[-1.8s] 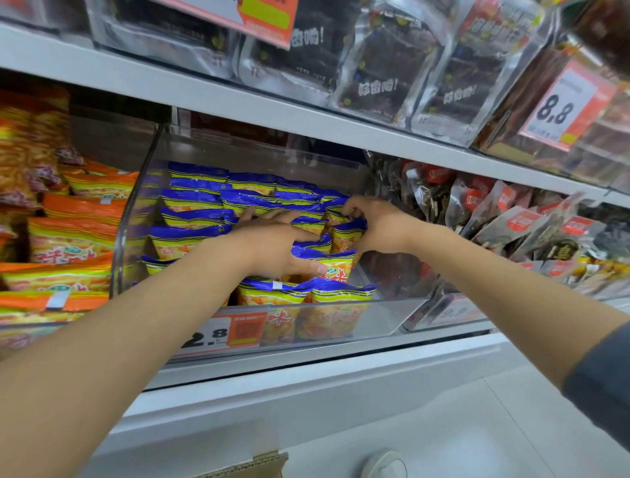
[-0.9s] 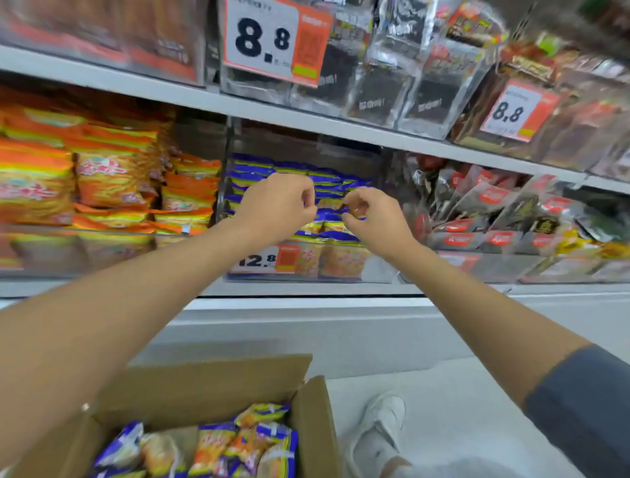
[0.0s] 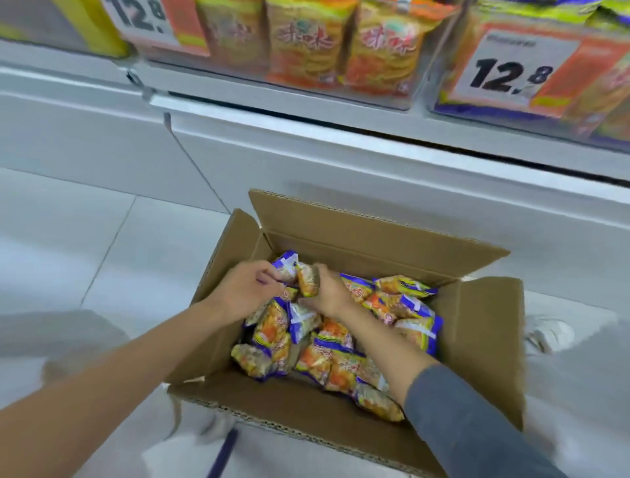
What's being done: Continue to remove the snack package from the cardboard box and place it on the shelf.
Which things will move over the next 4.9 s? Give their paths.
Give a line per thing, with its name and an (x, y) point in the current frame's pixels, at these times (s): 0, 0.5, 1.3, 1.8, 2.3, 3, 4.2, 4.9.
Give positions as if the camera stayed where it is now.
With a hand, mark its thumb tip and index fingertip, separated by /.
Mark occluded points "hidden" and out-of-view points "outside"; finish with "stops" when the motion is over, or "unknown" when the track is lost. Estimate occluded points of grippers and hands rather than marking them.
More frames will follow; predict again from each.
blue-edged yellow snack packet: (307, 279) (321, 290) (287, 261) (369, 236) (424, 201) (537, 231) outside outside
blue-edged yellow snack packet: (302, 321) (302, 321) (325, 293) (457, 287) (531, 239) outside outside outside
left hand: (273, 290)/(279, 288) (317, 310)/(322, 284) (287, 281)/(278, 253) (388, 269)/(364, 232) (498, 252)/(473, 225) (611, 335)/(587, 254) outside outside
right hand: (297, 307)/(312, 272) (317, 252)/(311, 272) (332, 297)/(332, 282) (483, 267)/(441, 253) (624, 189)/(518, 210) outside outside outside

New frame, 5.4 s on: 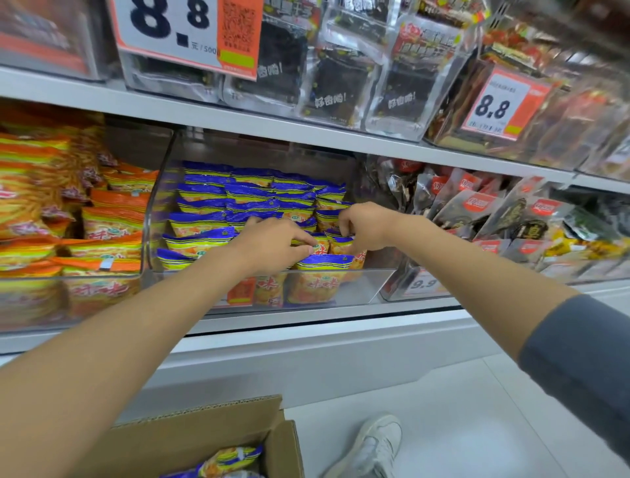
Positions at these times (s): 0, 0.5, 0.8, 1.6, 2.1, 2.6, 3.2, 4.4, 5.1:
blue-edged yellow snack packet: hidden outside outside outside outside outside (258, 352) (302, 281) (304, 281)
blue-edged yellow snack packet: outside outside outside outside outside outside (338, 355) (388, 243) (364, 281)
left hand: (315, 244)/(318, 242) (270, 287)/(260, 294) outside outside outside outside (270, 353)/(252, 312) (320, 275)/(289, 253) (315, 281)/(292, 247)
right hand: (344, 254)/(346, 236) (303, 272)/(297, 266) (206, 457)/(199, 453) outside outside/(168, 477) outside (344, 350)/(332, 322) (401, 237)/(391, 233) (359, 264)/(348, 253)

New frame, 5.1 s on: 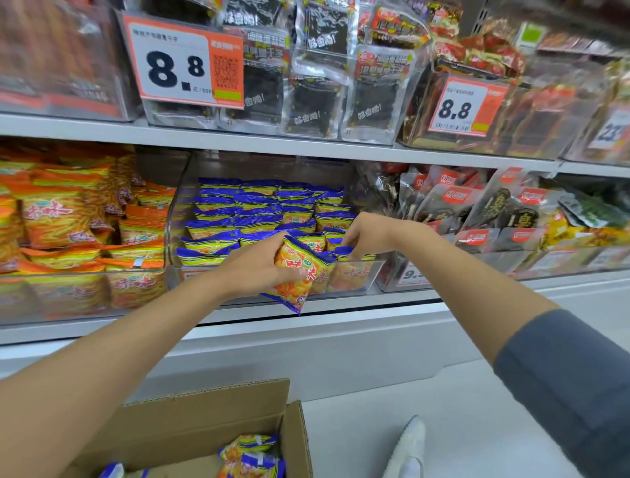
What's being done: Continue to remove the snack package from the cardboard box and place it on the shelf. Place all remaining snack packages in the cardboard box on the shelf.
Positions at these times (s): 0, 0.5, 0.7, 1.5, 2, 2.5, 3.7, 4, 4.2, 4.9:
blue-edged yellow snack packet: (298, 272) (248, 220) (238, 179) (217, 171) (217, 171) (203, 189) (218, 172) (217, 171) (213, 171) (209, 173)
left hand: (309, 272)/(291, 245) (226, 206)/(207, 186) (178, 195)/(174, 181) (180, 196)/(182, 185) (178, 195)/(178, 182) (165, 231)/(159, 237) (186, 200)/(174, 209) (188, 199)/(174, 210) (187, 198)/(173, 209) (128, 465)/(117, 469)
right hand: (351, 258)/(343, 249) (254, 231)/(264, 217) (241, 190)/(252, 182) (217, 179)/(227, 172) (225, 182)/(237, 172) (227, 211)/(227, 194) (216, 182)/(234, 151) (218, 181)/(231, 154) (219, 181)/(235, 150) (208, 471)/(202, 460)

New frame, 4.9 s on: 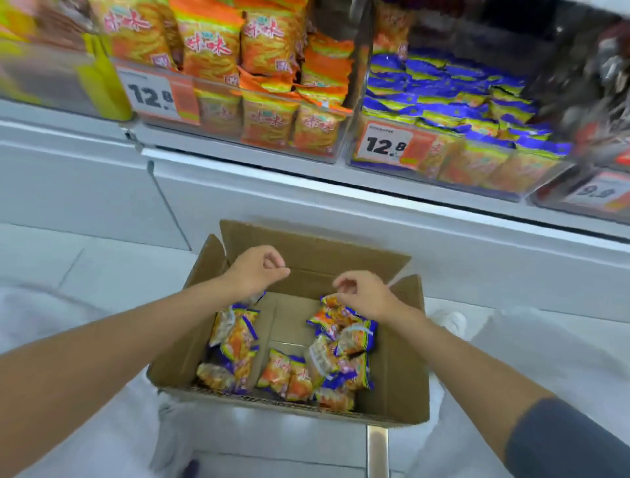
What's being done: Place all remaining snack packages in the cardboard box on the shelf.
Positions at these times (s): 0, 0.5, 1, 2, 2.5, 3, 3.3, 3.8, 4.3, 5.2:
blue-edged yellow snack packet: (323, 359) (309, 354) (275, 298) (260, 279) (343, 193) (441, 32) (401, 11) (393, 27) (397, 17) hidden
blue-edged yellow snack packet: (277, 373) (277, 373) (277, 373) (300, 301) (356, 201) (437, 56) (401, 32) (394, 46) (398, 38) (395, 52)
left hand: (290, 271)/(283, 271) (268, 318)/(269, 311) (281, 317)/(272, 299) (265, 295)/(254, 271) (358, 184)/(362, 194) (392, 26)/(366, 27) (381, 50)/(369, 34) (379, 48)/(371, 33) (380, 46)/(370, 31) (385, 88)/(369, 91)
right hand: (337, 298)/(332, 290) (317, 361)/(307, 343) (282, 307)/(281, 296) (301, 305)/(298, 287) (350, 190)/(374, 146) (411, 76)/(442, 50) (384, 44)/(396, 37) (396, 17)/(431, 10) (392, 36)/(412, 8) (411, 89)/(418, 66)

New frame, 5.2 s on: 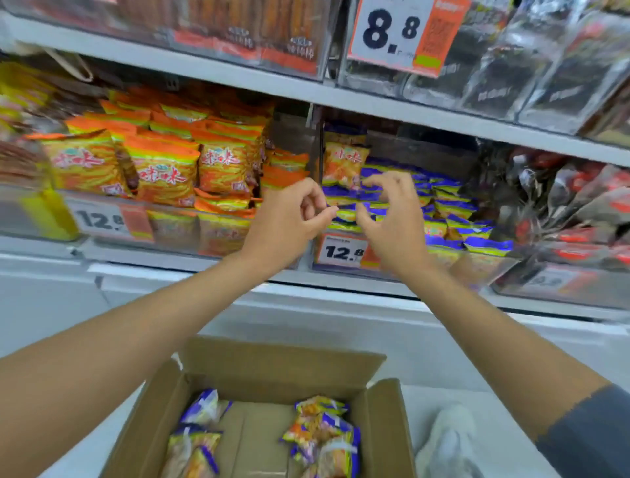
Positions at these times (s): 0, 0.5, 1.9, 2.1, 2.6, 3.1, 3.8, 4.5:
blue-edged yellow snack packet: (337, 460) (337, 460) (216, 446) (212, 457) (218, 409) (285, 327) (357, 169) (349, 173)
blue-edged yellow snack packet: outside outside outside outside (261, 450) (301, 350) (365, 170) (356, 175)
left hand: (336, 209)/(321, 212) (255, 409)/(246, 408) (218, 449)/(209, 423) (216, 455)/(206, 428) (222, 408)/(218, 396) (292, 315)/(288, 319) (343, 158)/(333, 143) (337, 165)/(327, 138)
right hand: (361, 204)/(364, 185) (313, 427)/(316, 403) outside/(261, 473) outside (267, 439)/(261, 424) (297, 315)/(314, 268) (349, 169)/(359, 165) (346, 180)/(357, 162)

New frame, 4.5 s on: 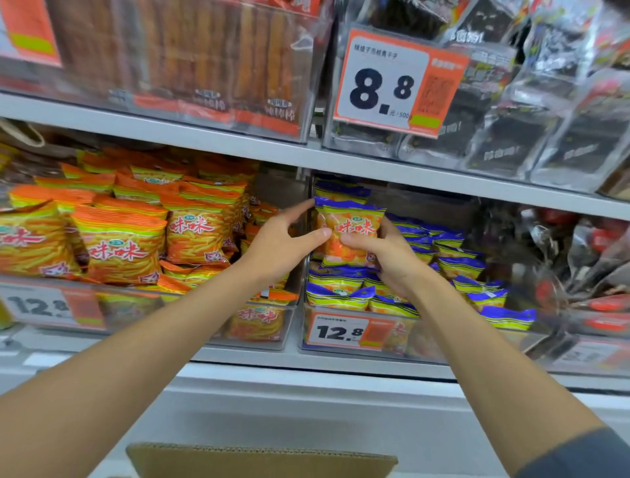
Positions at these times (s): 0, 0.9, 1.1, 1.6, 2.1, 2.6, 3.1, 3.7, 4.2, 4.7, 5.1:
blue-edged yellow snack packet: (349, 235) (335, 244) (335, 243) (339, 243) (339, 243) (339, 243) (339, 243) (339, 243) (339, 243) (339, 243) hidden
blue-edged yellow snack packet: outside outside outside outside outside outside outside outside outside outside (356, 257)
blue-edged yellow snack packet: outside outside outside outside outside outside outside outside outside outside (386, 310)
left hand: (327, 227)/(316, 196) (326, 224)/(325, 215) (329, 223)/(328, 213) (317, 278)/(309, 273) outside outside outside outside outside outside/(254, 416) (343, 277)/(338, 235)
right hand: (339, 242)/(350, 220) (345, 233)/(349, 215) (340, 245)/(348, 216) (361, 302)/(360, 282) outside outside outside outside outside outside/(327, 420) (385, 314)/(394, 273)

